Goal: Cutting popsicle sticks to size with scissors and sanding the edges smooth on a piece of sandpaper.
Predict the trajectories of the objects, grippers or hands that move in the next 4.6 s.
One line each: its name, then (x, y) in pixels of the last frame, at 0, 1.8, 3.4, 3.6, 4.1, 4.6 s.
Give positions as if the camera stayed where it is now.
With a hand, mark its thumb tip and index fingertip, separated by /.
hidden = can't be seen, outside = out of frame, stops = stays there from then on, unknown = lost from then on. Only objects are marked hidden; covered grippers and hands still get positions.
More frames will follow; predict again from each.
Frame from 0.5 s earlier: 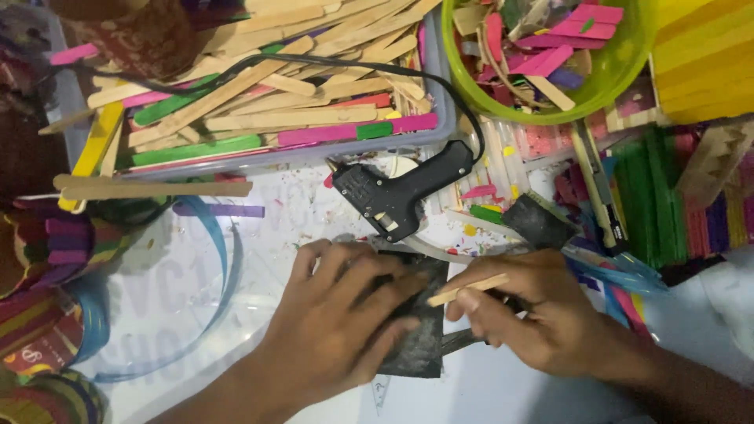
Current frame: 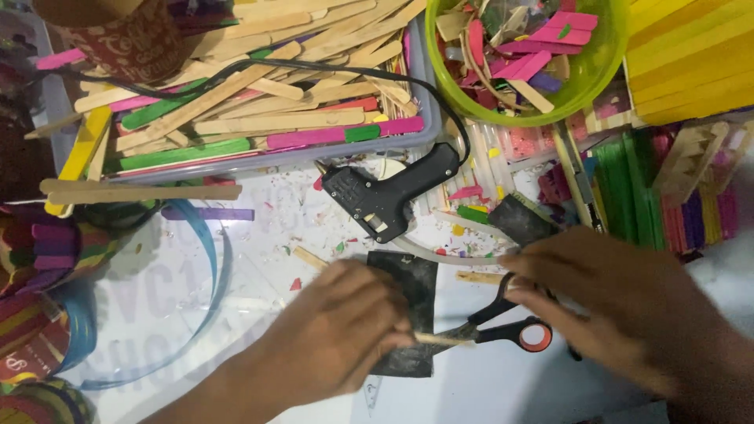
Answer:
short wooden popsicle stick: (443, 340) (406, 353) hidden hidden hidden (460, 409)
black sandpaper sheet: (402, 313) (389, 308) (364, 328) (380, 301) stops
black hot glue gun: (384, 196) (384, 196) (384, 196) (384, 196) (384, 196) (371, 217)
left hand: (413, 335)/(402, 328) (385, 361)/(374, 354) (376, 407)/(390, 386) (409, 401)/(393, 394) (443, 413)/(444, 402) (448, 406)/(433, 390)
right hand: (518, 298)/(505, 263) outside (469, 309)/(479, 311) (471, 303)/(475, 299) (423, 286)/(411, 239) (403, 202)/(369, 188)

